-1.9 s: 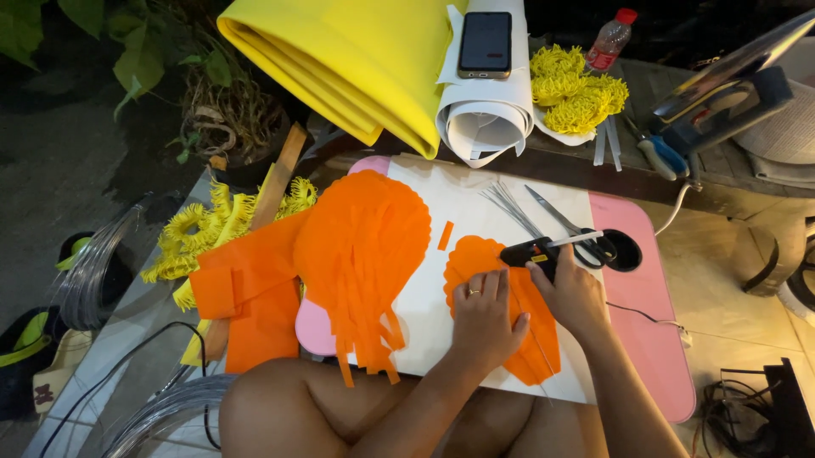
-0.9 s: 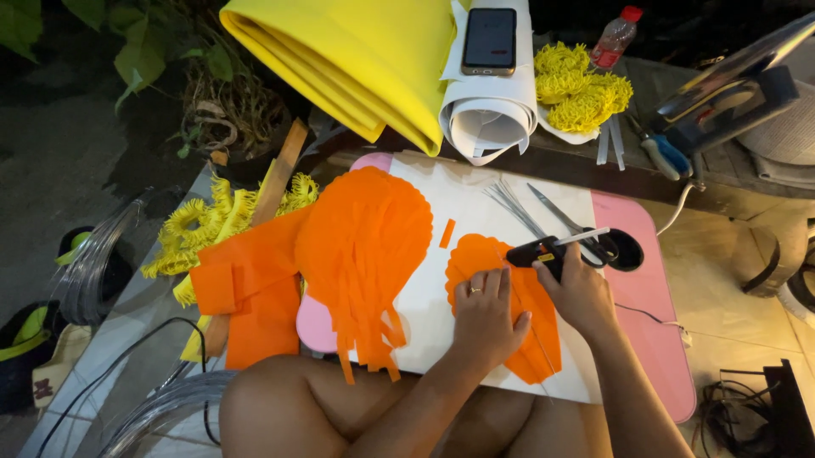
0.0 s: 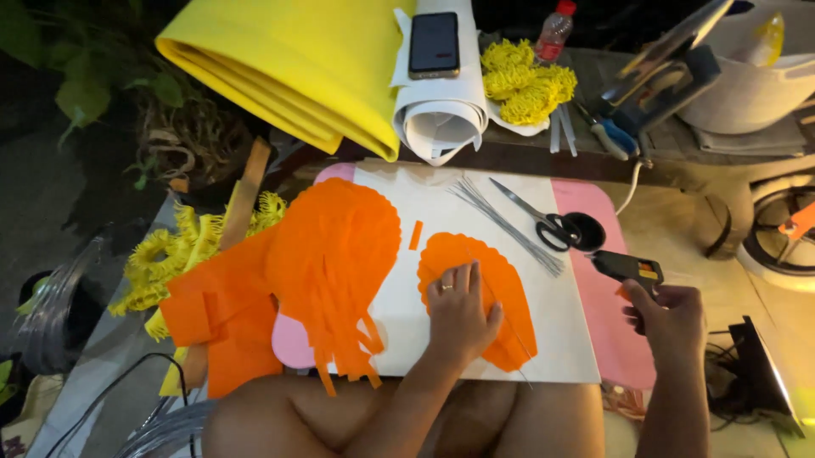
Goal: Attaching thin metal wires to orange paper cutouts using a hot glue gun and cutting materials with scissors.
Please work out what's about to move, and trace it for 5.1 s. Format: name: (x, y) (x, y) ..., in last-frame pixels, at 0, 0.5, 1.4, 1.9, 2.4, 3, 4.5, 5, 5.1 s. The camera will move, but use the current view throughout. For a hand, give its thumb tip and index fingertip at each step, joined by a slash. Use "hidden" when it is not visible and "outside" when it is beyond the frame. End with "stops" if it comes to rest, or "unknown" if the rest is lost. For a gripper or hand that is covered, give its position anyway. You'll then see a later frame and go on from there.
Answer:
black hot glue gun: (633, 270) (619, 292) stops
long narrow orange paper strip: hidden hidden (360, 225) (349, 184) (391, 77) (589, 288) (524, 294) (517, 298) (517, 298)
left hand: (497, 304)/(474, 263) (496, 299)/(468, 258) (485, 303)/(471, 281) (488, 297)/(482, 283) (507, 295)/(477, 257) stops
right hand: (633, 286)/(662, 297) (620, 298)/(652, 315) (351, 201)/(361, 206) (348, 151)/(352, 150) (428, 29)/(422, 22) (572, 236)/(560, 231) (484, 240)/(486, 238) (496, 239)/(480, 237) (494, 243)/(479, 240)

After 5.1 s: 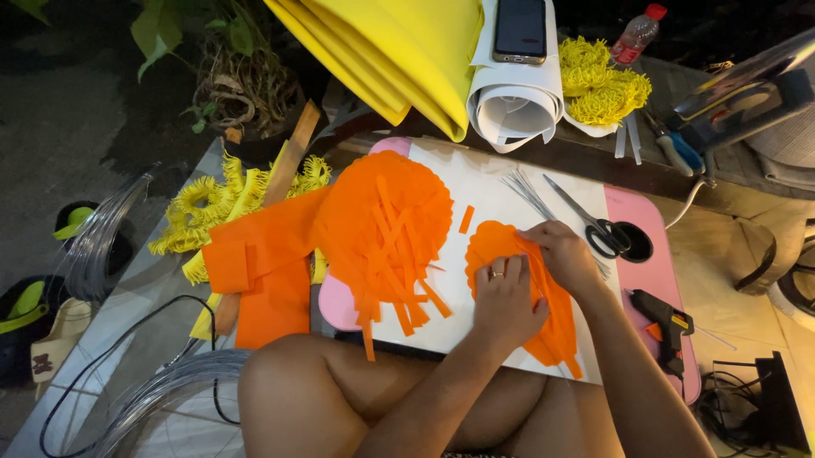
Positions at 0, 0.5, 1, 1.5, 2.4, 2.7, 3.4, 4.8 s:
left hand: (545, 300)/(524, 261) (541, 302)/(523, 262) (543, 301)/(524, 262) (543, 303)/(525, 270) (547, 300)/(526, 264) (544, 299)/(525, 263) (545, 301)/(525, 265) (494, 255)/(508, 234)
right hand: (538, 245)/(522, 240) (539, 254)/(521, 250) (541, 246)/(525, 241) (522, 234)/(521, 236) (536, 252)/(532, 243) (537, 246)/(520, 233) (533, 255)/(533, 257) (547, 268)/(515, 254)

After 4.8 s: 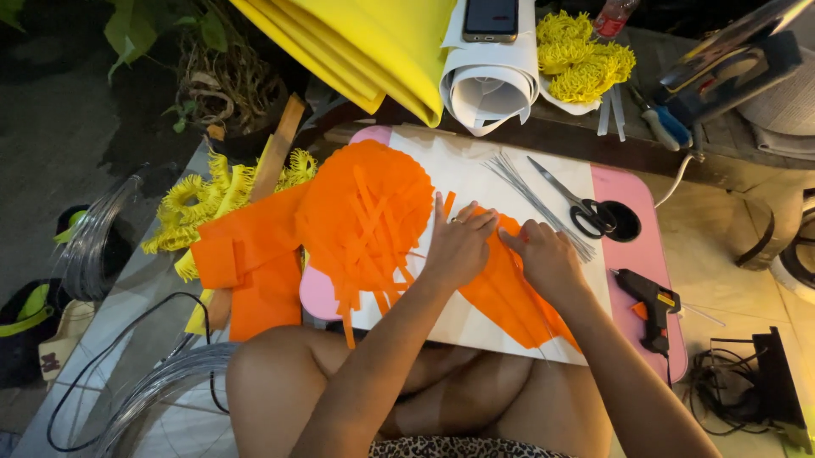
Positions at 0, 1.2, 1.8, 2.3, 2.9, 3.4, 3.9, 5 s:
long narrow orange paper strip: (528, 284) (526, 281) (522, 261) (524, 261) (525, 265) (526, 268) (524, 268) (529, 274)
left hand: (480, 239)/(494, 218) (481, 239)/(489, 213) (495, 251)/(500, 233) stops
right hand: (535, 250)/(503, 238) (536, 255)/(506, 244) (515, 265)/(521, 247) (522, 268)/(523, 257) (518, 259)/(538, 279) (526, 281)/(528, 276) (518, 269)/(535, 287) (528, 276)/(544, 294)

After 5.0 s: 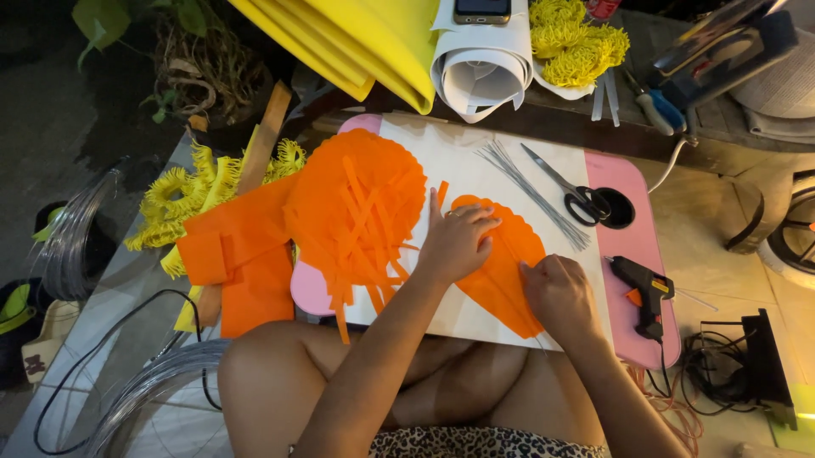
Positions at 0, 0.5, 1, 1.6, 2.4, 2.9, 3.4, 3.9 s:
long narrow orange paper strip: (523, 263) (526, 268) (525, 268) (543, 293) (550, 300) (551, 304) (545, 313) (546, 316)
left hand: (486, 238)/(495, 223) (488, 237)/(490, 222) (506, 239)/(493, 224) (504, 241)/(493, 228) (502, 234)/(493, 222) (500, 231)/(491, 223) (493, 227)/(492, 222) (490, 225)/(492, 225)
right hand: (523, 265)/(539, 283) (529, 278)/(529, 274) (536, 279)/(533, 278) (549, 294)/(561, 306) (560, 314)/(556, 313) (550, 312)/(550, 291) (551, 322)/(545, 315) (560, 325)/(554, 318)

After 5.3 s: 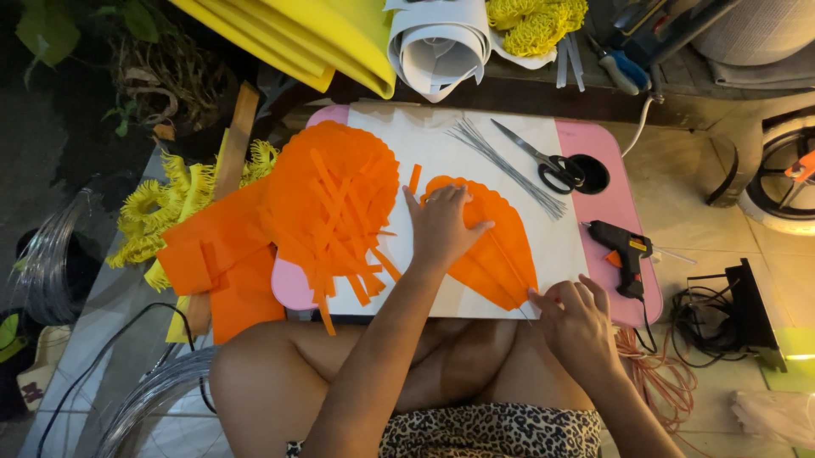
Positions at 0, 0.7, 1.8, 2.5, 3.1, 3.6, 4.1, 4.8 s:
black hot glue gun: (627, 244) (627, 244) (627, 244) (627, 244) (628, 243) (642, 219) (517, 188) (499, 184)
long narrow orange paper strip: (532, 295) (530, 296) (523, 176) (427, 153) stops
left hand: (490, 220)/(468, 199) (466, 214)/(458, 185) (463, 216)/(464, 191) (466, 217)/(469, 195) (486, 223)/(466, 189) stops
right hand: (546, 305)/(535, 295) (539, 312)/(533, 298) (548, 155)/(540, 164) (584, 159)/(590, 155) (619, 271)/(639, 280) (659, 248)/(661, 248) (539, 204)/(561, 196) (518, 207)/(541, 196)

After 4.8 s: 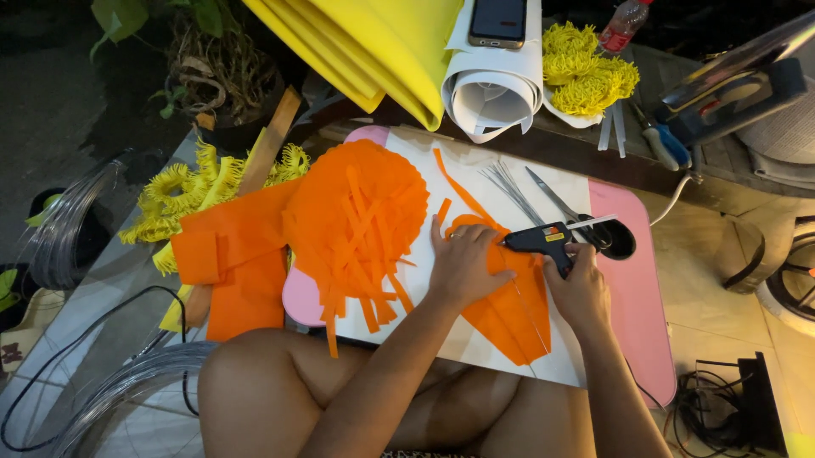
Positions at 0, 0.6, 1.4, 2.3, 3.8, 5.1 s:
black hot glue gun: (544, 240) (545, 242) (560, 247) (554, 253) (556, 263) (569, 269)
right hand: (546, 262)/(569, 256) (547, 262)/(572, 256) (558, 270)/(583, 261) (537, 261)/(566, 258) (534, 271)/(568, 271) (542, 277)/(575, 273)

